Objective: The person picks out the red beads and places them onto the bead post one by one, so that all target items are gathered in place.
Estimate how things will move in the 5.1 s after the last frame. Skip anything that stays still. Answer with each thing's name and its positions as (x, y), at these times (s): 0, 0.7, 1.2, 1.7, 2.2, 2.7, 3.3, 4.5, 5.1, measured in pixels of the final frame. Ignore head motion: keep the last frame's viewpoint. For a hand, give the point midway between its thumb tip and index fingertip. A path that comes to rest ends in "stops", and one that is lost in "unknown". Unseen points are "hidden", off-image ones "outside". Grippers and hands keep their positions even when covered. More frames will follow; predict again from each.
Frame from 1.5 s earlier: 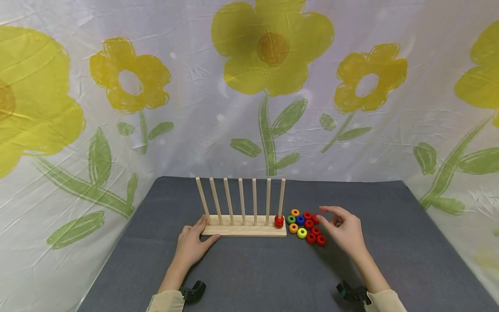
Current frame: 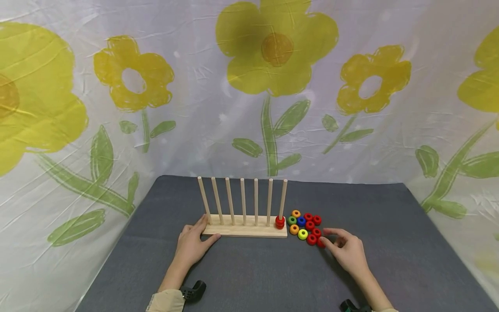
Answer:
red ring bead: (321, 243) (323, 241) (322, 240) (323, 240) (322, 237) (324, 233) (325, 230) (318, 222) (313, 217)
right hand: (314, 233) (313, 239) (313, 239) (313, 238) (312, 235) (314, 231) (315, 228) (308, 220) (304, 216)

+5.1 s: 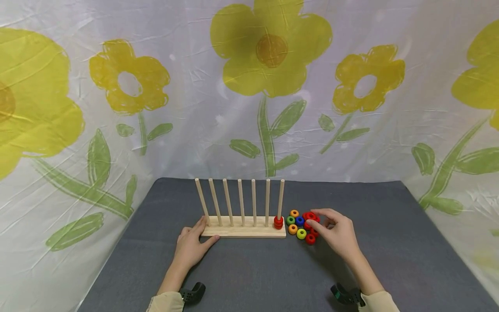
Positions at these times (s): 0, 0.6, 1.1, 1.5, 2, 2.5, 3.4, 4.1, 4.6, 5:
red ring bead: (310, 217) (306, 212) (303, 210) (303, 207) (299, 202) (296, 199) (294, 197) (292, 192) (291, 189) (291, 186)
right hand: (302, 216) (297, 211) (295, 209) (294, 206) (290, 201) (288, 198) (285, 196) (283, 192) (282, 189) (282, 187)

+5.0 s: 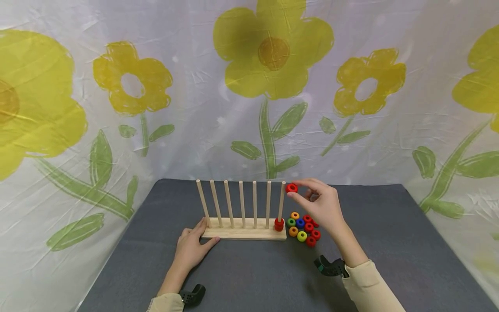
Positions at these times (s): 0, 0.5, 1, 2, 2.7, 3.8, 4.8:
red ring bead: (292, 188) (292, 185) (291, 183) (291, 179) (290, 178) (284, 180) (283, 186)
right hand: (283, 188) (283, 186) (283, 184) (283, 179) (282, 179) (276, 180) (275, 184)

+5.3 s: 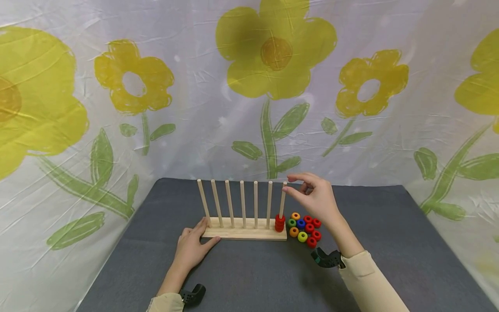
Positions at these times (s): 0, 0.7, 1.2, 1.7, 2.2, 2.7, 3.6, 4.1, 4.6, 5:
right hand: (278, 184) (287, 187) (293, 193) (298, 199) (305, 206) (308, 210) (314, 216) (314, 220) (312, 226) (309, 233)

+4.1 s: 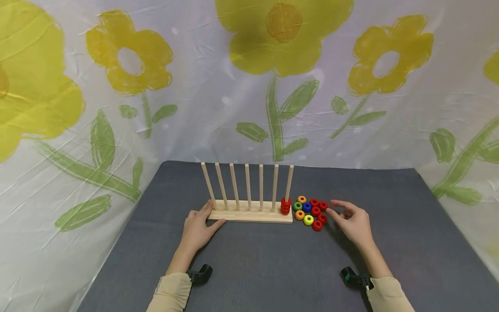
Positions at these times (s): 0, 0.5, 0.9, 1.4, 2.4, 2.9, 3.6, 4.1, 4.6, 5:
red ring bead: (323, 218) (323, 218) (322, 219) (322, 219) (324, 217) (325, 214) (328, 205) (330, 203) (329, 203) (326, 201)
right hand: (320, 205) (318, 212) (315, 218) (315, 219) (316, 217) (317, 214) (321, 206) (321, 203) (320, 202) (318, 200)

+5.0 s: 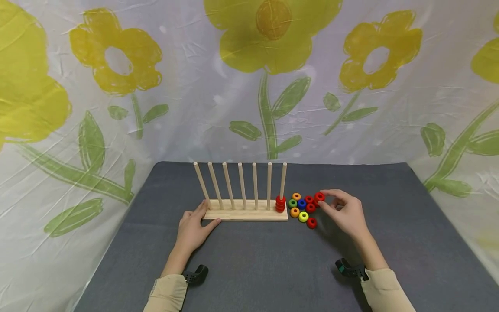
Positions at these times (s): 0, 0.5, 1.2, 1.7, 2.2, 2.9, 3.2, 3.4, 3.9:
red ring bead: (320, 198) (316, 192) (308, 188) (304, 185) (301, 184) (300, 182) (299, 179) (301, 178) (302, 172)
right hand: (312, 197) (308, 192) (301, 188) (297, 186) (294, 185) (292, 183) (292, 181) (294, 177) (295, 173)

